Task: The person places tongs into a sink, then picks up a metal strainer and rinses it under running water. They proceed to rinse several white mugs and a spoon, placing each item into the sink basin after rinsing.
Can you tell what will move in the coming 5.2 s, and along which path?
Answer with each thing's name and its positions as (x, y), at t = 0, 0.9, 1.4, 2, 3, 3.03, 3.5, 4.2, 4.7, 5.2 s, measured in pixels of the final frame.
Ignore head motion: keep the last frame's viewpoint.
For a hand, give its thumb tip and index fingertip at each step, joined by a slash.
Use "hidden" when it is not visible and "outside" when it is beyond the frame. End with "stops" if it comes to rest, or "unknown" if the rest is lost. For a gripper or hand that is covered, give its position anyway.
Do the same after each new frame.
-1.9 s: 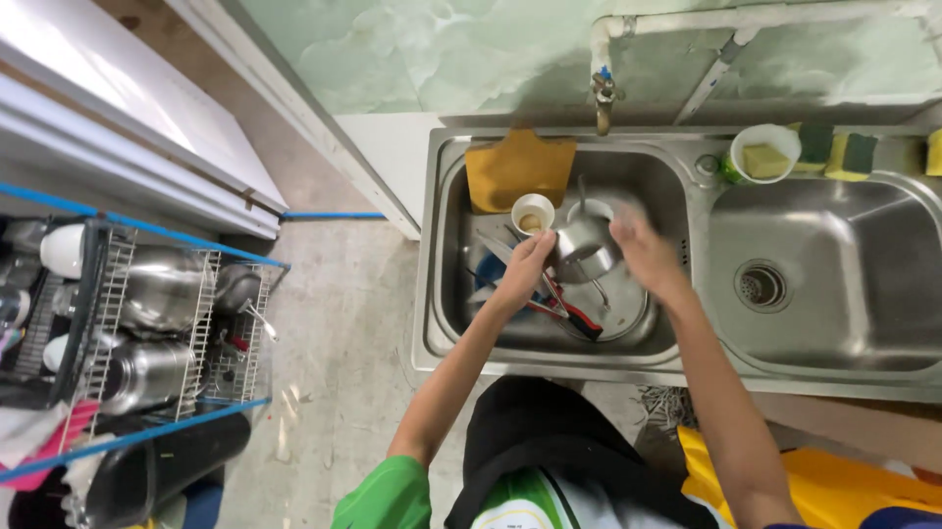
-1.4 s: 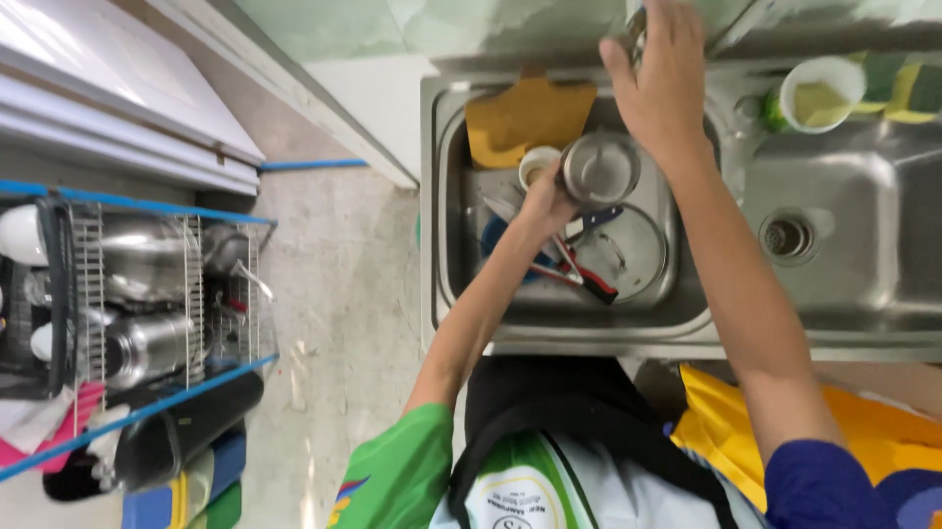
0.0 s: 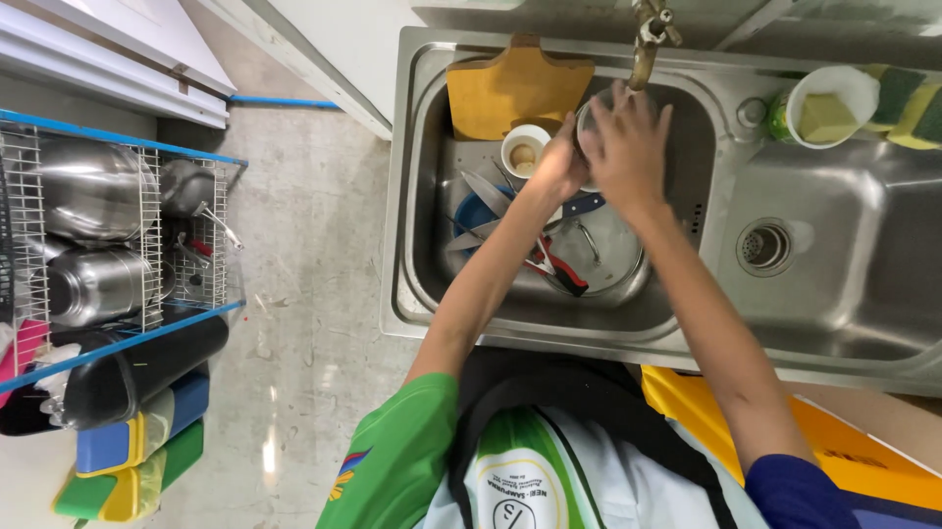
round metal strainer: (606, 129) (598, 140) (623, 125) (603, 137) (700, 186) (716, 186) (852, 223) (775, 235) (763, 232) (749, 228)
left hand: (573, 115)/(598, 116) (564, 104)/(588, 114) (604, 84)/(625, 104) (589, 89)/(615, 108) (679, 136)/(684, 142) (696, 134)/(698, 142) (870, 194)/(854, 183) (808, 213)/(772, 206) (847, 216)/(834, 202) (621, 114)/(627, 118)
right hand: (585, 135)/(593, 100) (615, 90)/(608, 99) (593, 161)/(597, 155) (591, 144)/(592, 146) (714, 208)/(740, 188) (722, 213)/(752, 192) (796, 262)/(809, 254) (747, 241)/(745, 248) (779, 220)/(779, 234) (640, 169)/(646, 165)

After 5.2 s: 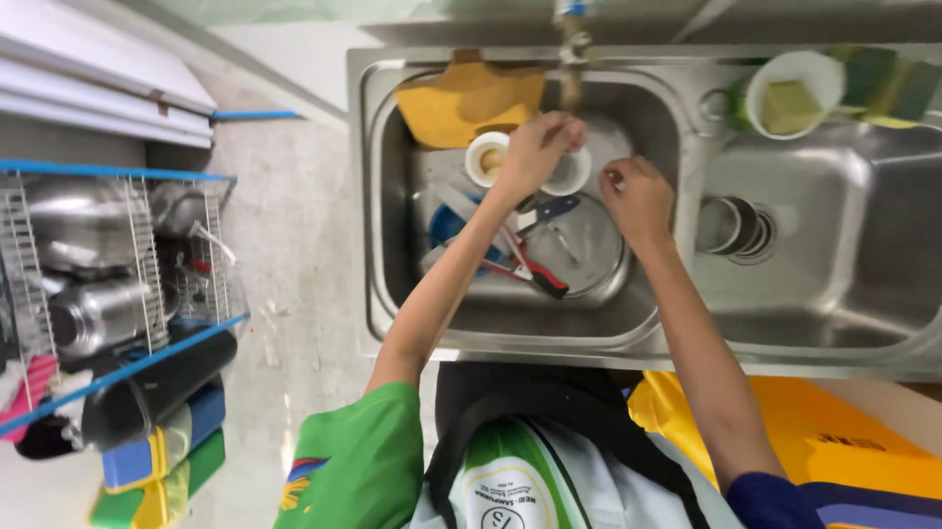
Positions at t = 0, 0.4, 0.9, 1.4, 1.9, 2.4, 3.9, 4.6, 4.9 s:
white printed mug: (565, 169) (565, 169) (565, 169) (565, 169) (562, 172) (559, 175) (561, 185) (533, 136) (533, 127)
metal spoon: (552, 140) (552, 140) (552, 142) (552, 143) (512, 161) stops
left hand: (574, 128)/(582, 129) (536, 156)/(539, 150) (534, 224)/(538, 216) (488, 252)/(496, 247) (513, 255)/(513, 246) (510, 258)/(511, 250) (531, 167)/(543, 178) (497, 130)/(530, 143) (506, 139)/(526, 149)
right hand: (602, 178)/(608, 174) (551, 155)/(564, 136) (545, 145)/(558, 151) (566, 133)/(569, 125) (532, 158)/(535, 151) (551, 183)/(554, 161) (585, 146)/(586, 164) (528, 167)/(547, 159) (518, 156)/(537, 148)

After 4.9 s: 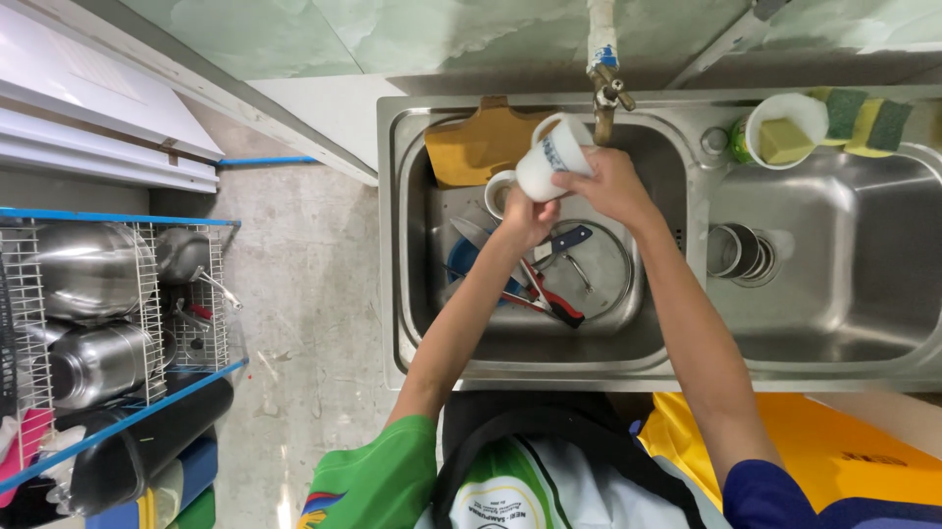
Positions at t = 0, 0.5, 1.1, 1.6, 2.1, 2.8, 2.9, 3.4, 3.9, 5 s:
white printed mug: (555, 159) (572, 169) (604, 167) (605, 218) (637, 275) (866, 232) (847, 224) (787, 208) stops
left hand: (530, 170)/(549, 179) (525, 162)/(561, 165) (579, 125)/(593, 128) (626, 173)/(619, 176) (712, 233)/(705, 242) (821, 224)/(801, 235) (803, 226)/(795, 245) (760, 235)/(776, 263) (752, 232)/(781, 263) (518, 249)/(554, 248)
right hand: (549, 183)/(564, 176) (562, 196)/(550, 193) (647, 169)/(627, 161) (651, 207)/(620, 202) (679, 278)/(647, 265) (861, 247)/outside (840, 236)/(918, 203) (783, 210)/(840, 183) (774, 196)/(863, 171) (575, 178)/(576, 198)

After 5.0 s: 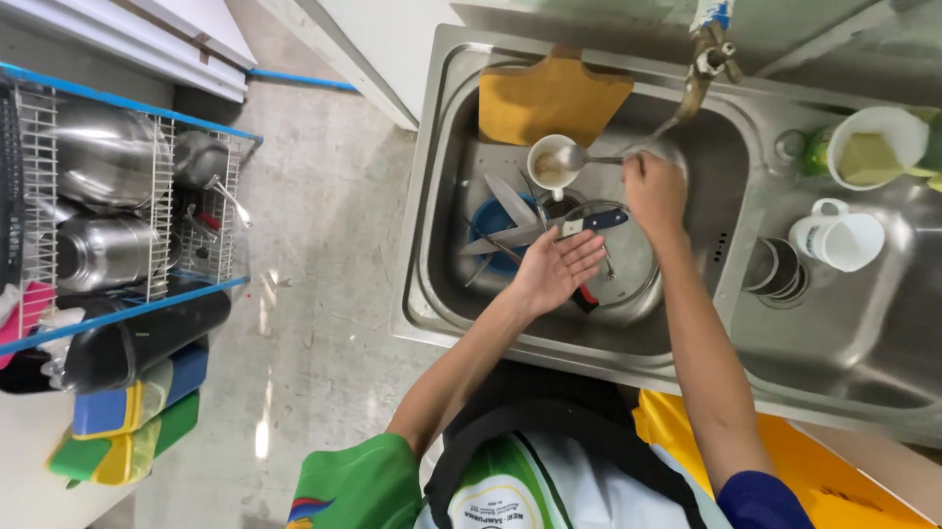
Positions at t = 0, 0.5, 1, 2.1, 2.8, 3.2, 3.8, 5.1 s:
white printed mug with brown stain: (553, 162) (553, 162) (553, 162) (553, 162) (553, 162) (553, 162) (553, 162) (576, 166)
metal spoon: (596, 159) (658, 168) (663, 194) (635, 184) (641, 160) (779, 240) (847, 271) (836, 271)
left hand: (554, 224)/(591, 231) (635, 162)/(648, 164) (645, 129)/(647, 128) (646, 140)/(664, 153) (647, 187)/(664, 200) (637, 163)/(643, 160) (613, 196)/(624, 179) (575, 202)/(583, 178)
right hand: (635, 159)/(629, 182) (711, 201)/(686, 225) (696, 247)/(669, 250) (633, 241)/(622, 244) (647, 218)/(632, 224) (784, 292)/(770, 288) (847, 305)/(836, 295) (870, 339)/(894, 350)

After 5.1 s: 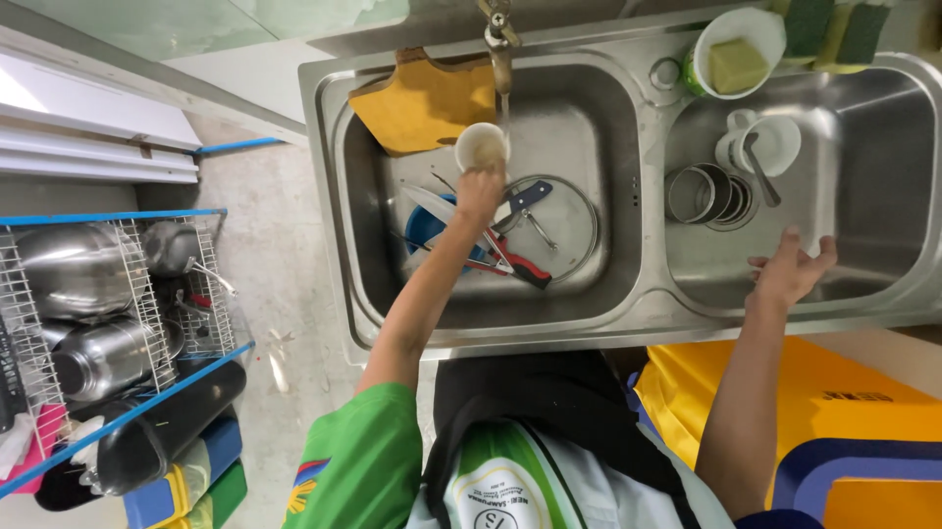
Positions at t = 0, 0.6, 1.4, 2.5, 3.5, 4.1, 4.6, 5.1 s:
white printed mug with brown stain: (481, 150) (491, 127) (490, 136) (488, 138) (508, 144) (512, 145) (510, 148) (492, 139)
left hand: (494, 184)/(491, 159) (504, 158)/(508, 123) (444, 122)/(480, 121) (458, 106)/(498, 111) (467, 123)/(503, 129) (469, 121)/(503, 128) (472, 129)/(506, 134) (470, 119)/(467, 123)
right hand: (797, 233)/(827, 236) (747, 223)/(791, 211) (525, 132)/(517, 138) (484, 166)/(482, 142) (501, 187)/(504, 184) (504, 186)/(501, 181) (498, 188)/(496, 175) (480, 163)/(493, 156)

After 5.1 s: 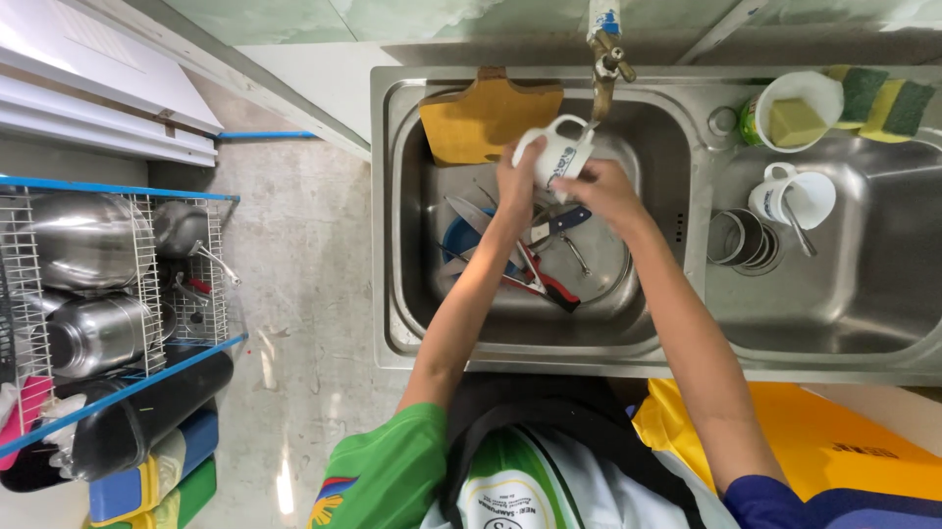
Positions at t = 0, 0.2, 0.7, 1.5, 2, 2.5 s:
white printed mug with brown stain: (559, 159) (539, 152) (523, 155) (536, 163) (569, 169) (576, 172)
left hand: (540, 137)/(529, 141) (544, 127)/(503, 115) (504, 135)/(485, 130) (496, 142)/(529, 147) (536, 148)/(565, 163) (542, 161)/(573, 168)
right hand: (549, 181)/(559, 175) (575, 168)/(581, 156) (578, 161)/(589, 144) (584, 130)/(581, 136) (576, 143)/(568, 161) (569, 207)/(562, 196)

